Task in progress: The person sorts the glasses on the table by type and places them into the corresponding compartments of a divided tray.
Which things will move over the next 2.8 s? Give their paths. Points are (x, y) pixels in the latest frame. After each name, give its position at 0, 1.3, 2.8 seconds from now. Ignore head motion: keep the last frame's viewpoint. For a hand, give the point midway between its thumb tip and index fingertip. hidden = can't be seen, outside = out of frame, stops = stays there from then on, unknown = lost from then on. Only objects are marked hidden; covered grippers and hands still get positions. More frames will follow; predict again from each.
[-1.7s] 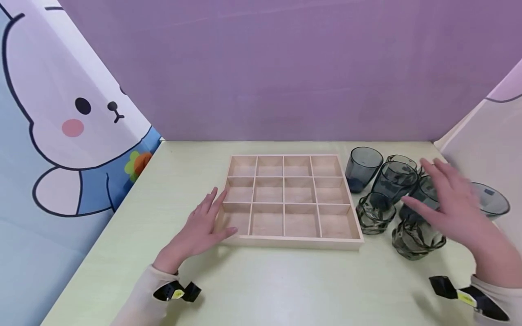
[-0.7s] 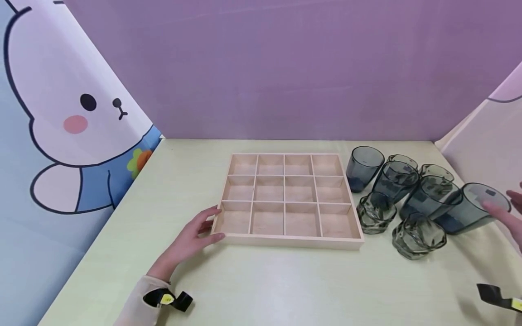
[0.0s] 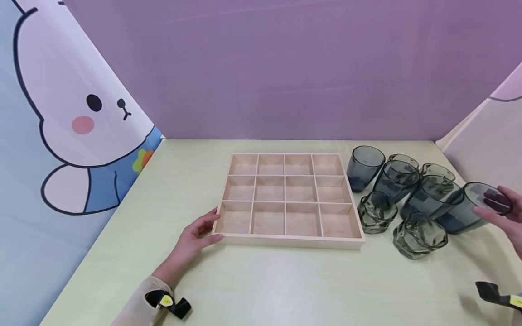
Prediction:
tall blue-gray glass tumbler: (472, 208) hidden (472, 149)

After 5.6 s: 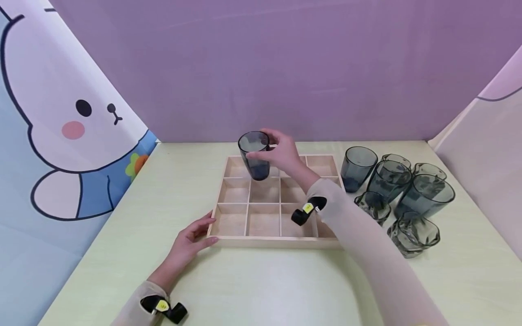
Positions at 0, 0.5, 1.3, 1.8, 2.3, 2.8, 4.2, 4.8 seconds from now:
tall blue-gray glass tumbler: (256, 155) (241, 149) (237, 159) stops
right hand: (251, 142) (238, 136) (234, 150) (235, 150) (237, 150) (243, 153) (287, 161) (316, 162)

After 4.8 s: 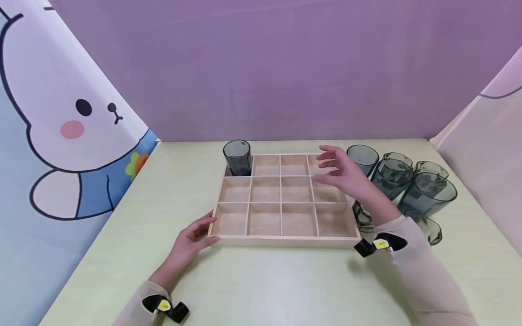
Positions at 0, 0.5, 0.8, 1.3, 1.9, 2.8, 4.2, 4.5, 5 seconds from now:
tall blue-gray glass tumbler: (427, 196) (427, 196) (427, 196) (427, 196) (427, 196) (424, 196) (435, 185) (440, 180) (435, 177)
right hand: (316, 161) (344, 160) (363, 159) (410, 154) (438, 167) (431, 190) (446, 176) (453, 166) (448, 162)

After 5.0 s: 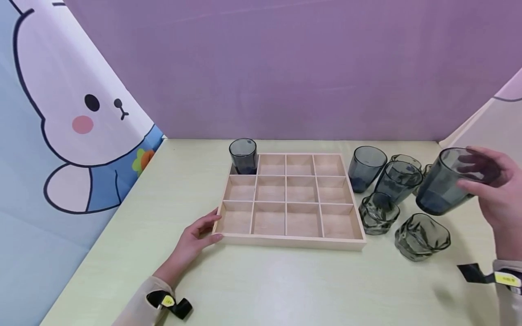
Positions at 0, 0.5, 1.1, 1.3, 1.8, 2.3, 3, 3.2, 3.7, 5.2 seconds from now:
tall blue-gray glass tumbler: (453, 181) (429, 182) (387, 182) (374, 181) (340, 181) (319, 176) (293, 159) (288, 155) (277, 150) (273, 157)
right hand: (460, 165) (433, 166) (388, 168) (374, 169) (339, 170) (318, 166) (291, 148) (286, 144) (274, 141) (271, 149)

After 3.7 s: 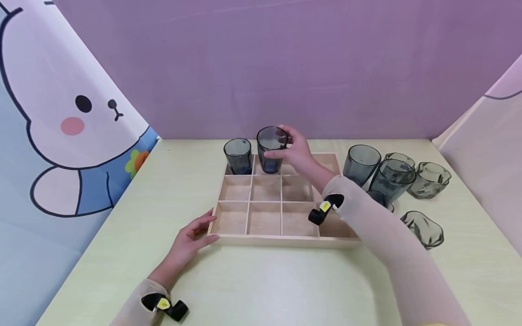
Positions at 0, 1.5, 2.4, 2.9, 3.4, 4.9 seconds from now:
right hand: (269, 140) (266, 148) (282, 149) (294, 150) (308, 153) (392, 154)

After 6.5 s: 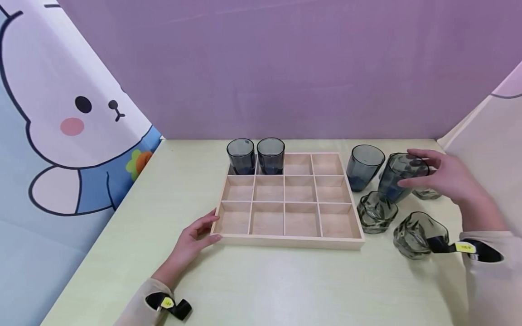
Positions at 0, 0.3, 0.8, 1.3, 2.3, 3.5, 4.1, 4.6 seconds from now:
tall blue-gray glass tumbler: (402, 177) (406, 175) (408, 165) (387, 162) (340, 160) (309, 150) (304, 154) (302, 157)
right hand: (402, 167) (407, 160) (413, 152) (394, 146) (341, 147) (307, 137) (302, 143) (299, 146)

